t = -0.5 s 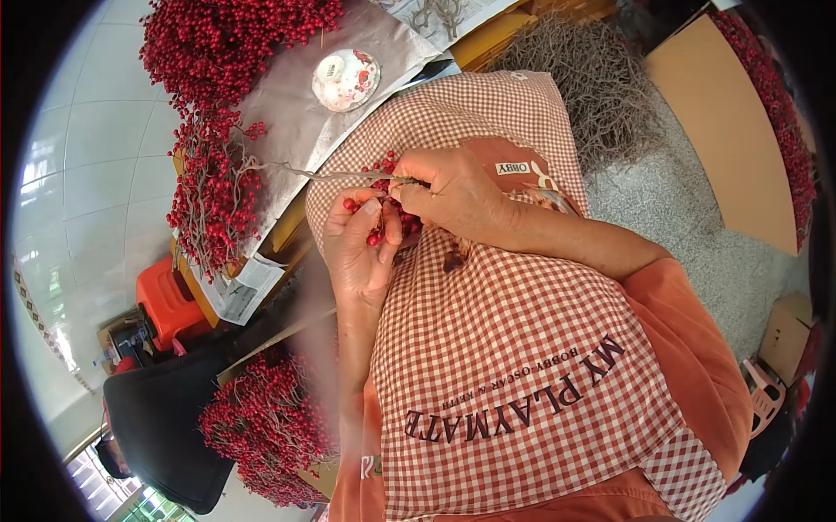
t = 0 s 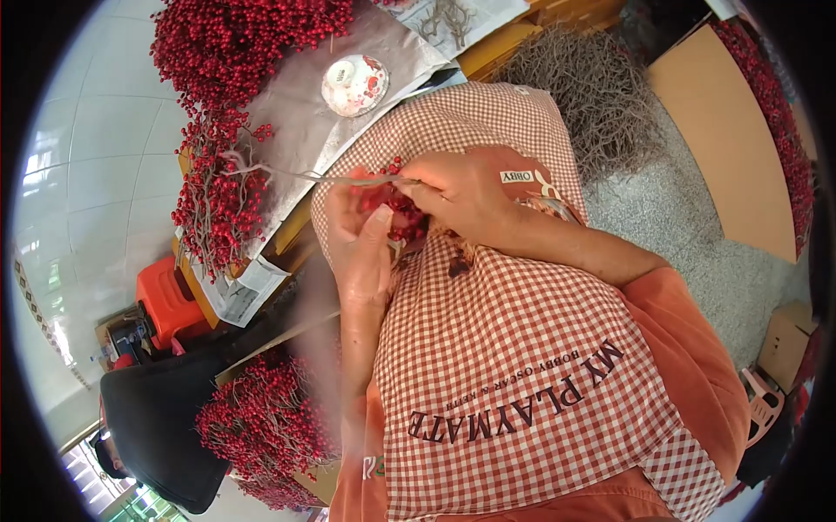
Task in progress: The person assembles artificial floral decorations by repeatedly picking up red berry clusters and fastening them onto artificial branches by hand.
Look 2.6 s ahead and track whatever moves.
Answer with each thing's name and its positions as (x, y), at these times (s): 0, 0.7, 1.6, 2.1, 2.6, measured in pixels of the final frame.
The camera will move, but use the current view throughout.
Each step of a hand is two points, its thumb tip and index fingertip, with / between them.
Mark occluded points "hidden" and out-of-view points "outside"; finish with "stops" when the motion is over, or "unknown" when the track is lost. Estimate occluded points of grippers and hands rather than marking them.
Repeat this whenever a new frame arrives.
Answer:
bare grey-brown artificial branch: (320, 179) (299, 230) hidden hidden hidden
small red berry cluster: (389, 193) (406, 178) (591, 98) (571, 114) (627, 135)
left hand: (385, 199)/(381, 184) (374, 203)/(378, 188) (428, 196)/(427, 176) (406, 211)/(403, 200) (408, 212)/(409, 197)
right hand: (406, 189)/(405, 181) (413, 225)/(420, 220) (542, 97)/(537, 87) (559, 111)/(561, 112) (618, 129)/(614, 128)

